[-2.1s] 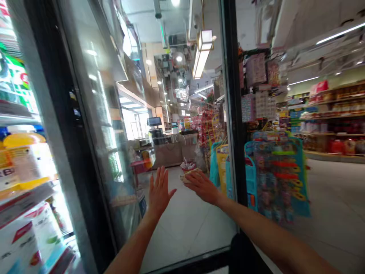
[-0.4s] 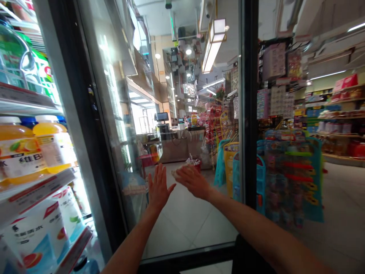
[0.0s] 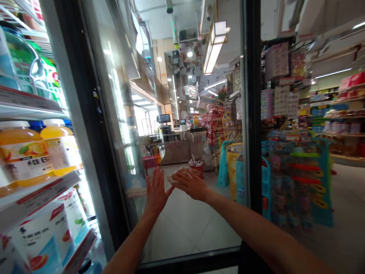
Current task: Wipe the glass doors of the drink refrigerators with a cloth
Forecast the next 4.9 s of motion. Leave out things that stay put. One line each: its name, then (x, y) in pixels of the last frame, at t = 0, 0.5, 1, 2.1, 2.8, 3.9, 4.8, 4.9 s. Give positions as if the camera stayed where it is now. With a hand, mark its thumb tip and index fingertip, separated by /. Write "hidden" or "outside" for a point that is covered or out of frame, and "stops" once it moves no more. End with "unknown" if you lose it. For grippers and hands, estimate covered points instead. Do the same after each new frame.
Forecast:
small beige cloth: (173, 179) (184, 159) (188, 163) (147, 150) hidden hidden (174, 156) (166, 159)
left hand: (172, 183)/(162, 168) (191, 169)/(189, 156) (182, 177)/(191, 167) (154, 155)/(148, 144) unknown
right hand: (181, 181)/(169, 177) (200, 165)/(194, 153) (215, 166)/(208, 154) (210, 164)/(203, 153) (208, 157)/(201, 147) (205, 158)/(199, 147) (201, 164)/(194, 153) (200, 165)/(193, 155)

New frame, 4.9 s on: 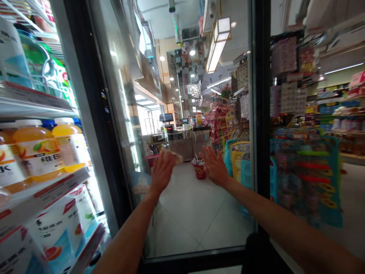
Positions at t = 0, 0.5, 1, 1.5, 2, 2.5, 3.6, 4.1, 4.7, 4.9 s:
small beige cloth: (172, 158) (138, 172) (147, 178) (188, 164) (159, 143) (166, 142) (226, 125) (247, 129) (207, 158) (243, 149)
left hand: (168, 167)/(172, 157) (153, 178)/(148, 167) (155, 183)/(149, 174) (181, 171)/(188, 161) (171, 152)/(168, 140) (173, 151)/(169, 140) (178, 166)/(168, 151) (180, 165)/(168, 150) (189, 170)/(184, 155) (192, 172)/(187, 157)
right hand: (206, 165)/(199, 154) (207, 167)/(199, 157) (208, 168)/(200, 159) (209, 167)/(202, 157) (215, 165)/(209, 154) (215, 165)/(208, 154) (215, 136)/(216, 124) (228, 141)/(230, 127) (214, 167)/(206, 157) (230, 162)/(230, 149)

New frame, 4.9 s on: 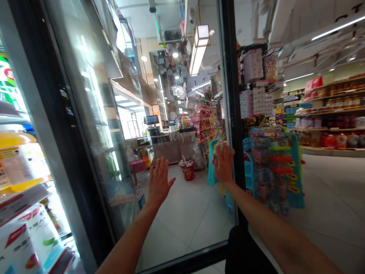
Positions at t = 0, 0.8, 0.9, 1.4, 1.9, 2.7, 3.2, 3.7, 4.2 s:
small beige cloth: (220, 149) (207, 161) (203, 158) (180, 193) (171, 167) (125, 178) (128, 193) (179, 139) (186, 160)
left hand: (173, 175)/(167, 160) (170, 184)/(166, 169) (169, 185)/(166, 171) (165, 196)/(162, 182) (154, 201)/(147, 188) (107, 215)/(100, 201) (113, 201)/(104, 187) (156, 166)/(147, 152) (166, 167)/(159, 152)
right hand: (209, 162)/(208, 149) (201, 176)/(194, 167) (199, 174)/(193, 165) (184, 190)/(175, 187) (172, 187)/(162, 183) (125, 204)/(115, 201) (138, 190)/(127, 189) (177, 159)/(169, 149) (191, 164)/(181, 157)

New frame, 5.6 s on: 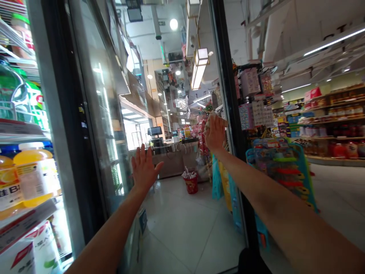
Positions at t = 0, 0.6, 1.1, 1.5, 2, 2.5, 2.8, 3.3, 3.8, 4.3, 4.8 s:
small beige cloth: (212, 122) (166, 139) (167, 134) (157, 123) (121, 132) (110, 184) (112, 174) (151, 159) (187, 140) (196, 163) (220, 139)
left hand: (161, 160)/(150, 147) (153, 158)/(140, 145) (146, 158)/(132, 146) (134, 162)/(119, 149) (99, 164)/(84, 151) (86, 169)/(77, 154) (88, 172)/(80, 159) (129, 170)/(124, 156) (167, 169)/(162, 154) (179, 172)/(175, 156) (184, 176)/(181, 160)
right hand: (203, 133)/(204, 120) (175, 142)/(164, 134) (167, 145)/(157, 137) (153, 141)/(144, 129) (123, 147)/(113, 139) (115, 181)/(103, 182) (119, 181)/(108, 181) (157, 166)/(145, 163) (190, 158)/(180, 149) (204, 163)/(192, 158) (220, 159)/(215, 147)

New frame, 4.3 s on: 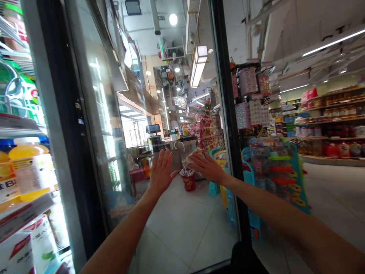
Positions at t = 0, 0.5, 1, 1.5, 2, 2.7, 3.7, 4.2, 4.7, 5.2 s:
small beige cloth: (192, 159) (216, 136) (209, 154) (187, 161) (137, 165) (170, 171) (139, 175) (125, 178) (118, 186) (124, 183)
left hand: (175, 167)/(172, 152) (181, 172)/(178, 156) (184, 172)/(184, 159) (190, 174)/(192, 161) (148, 170)/(140, 158) (165, 182)/(169, 170) (146, 184)/(142, 173) (141, 182)/(131, 172) (134, 183)/(121, 175) (138, 186)/(127, 178)
right hand: (200, 159)/(188, 154) (216, 156)/(211, 143) (208, 160)/(204, 147) (195, 167)/(193, 153) (201, 167)/(198, 155) (202, 171)/(199, 158) (200, 176)/(195, 163) stops

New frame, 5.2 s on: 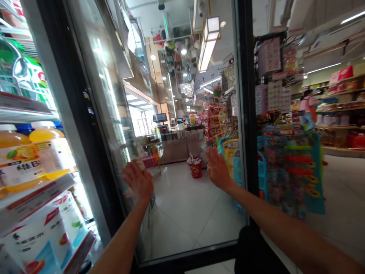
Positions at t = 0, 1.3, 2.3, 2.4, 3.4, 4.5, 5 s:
small beige cloth: (136, 167) (193, 167) (224, 146) (224, 169) (197, 180) (136, 180) (130, 190)
left hand: (148, 171)/(138, 163) (189, 174)/(197, 165) (184, 183)/(181, 168) (186, 184)/(183, 170) (171, 197)/(166, 183) (130, 206)/(123, 191) (122, 202)/(116, 188)
right hand: (211, 165)/(204, 151) (218, 169)/(210, 157) (221, 163)/(216, 154) (225, 174)/(218, 167) (205, 191)/(194, 190) (143, 200)/(133, 197) (130, 195)/(122, 195)

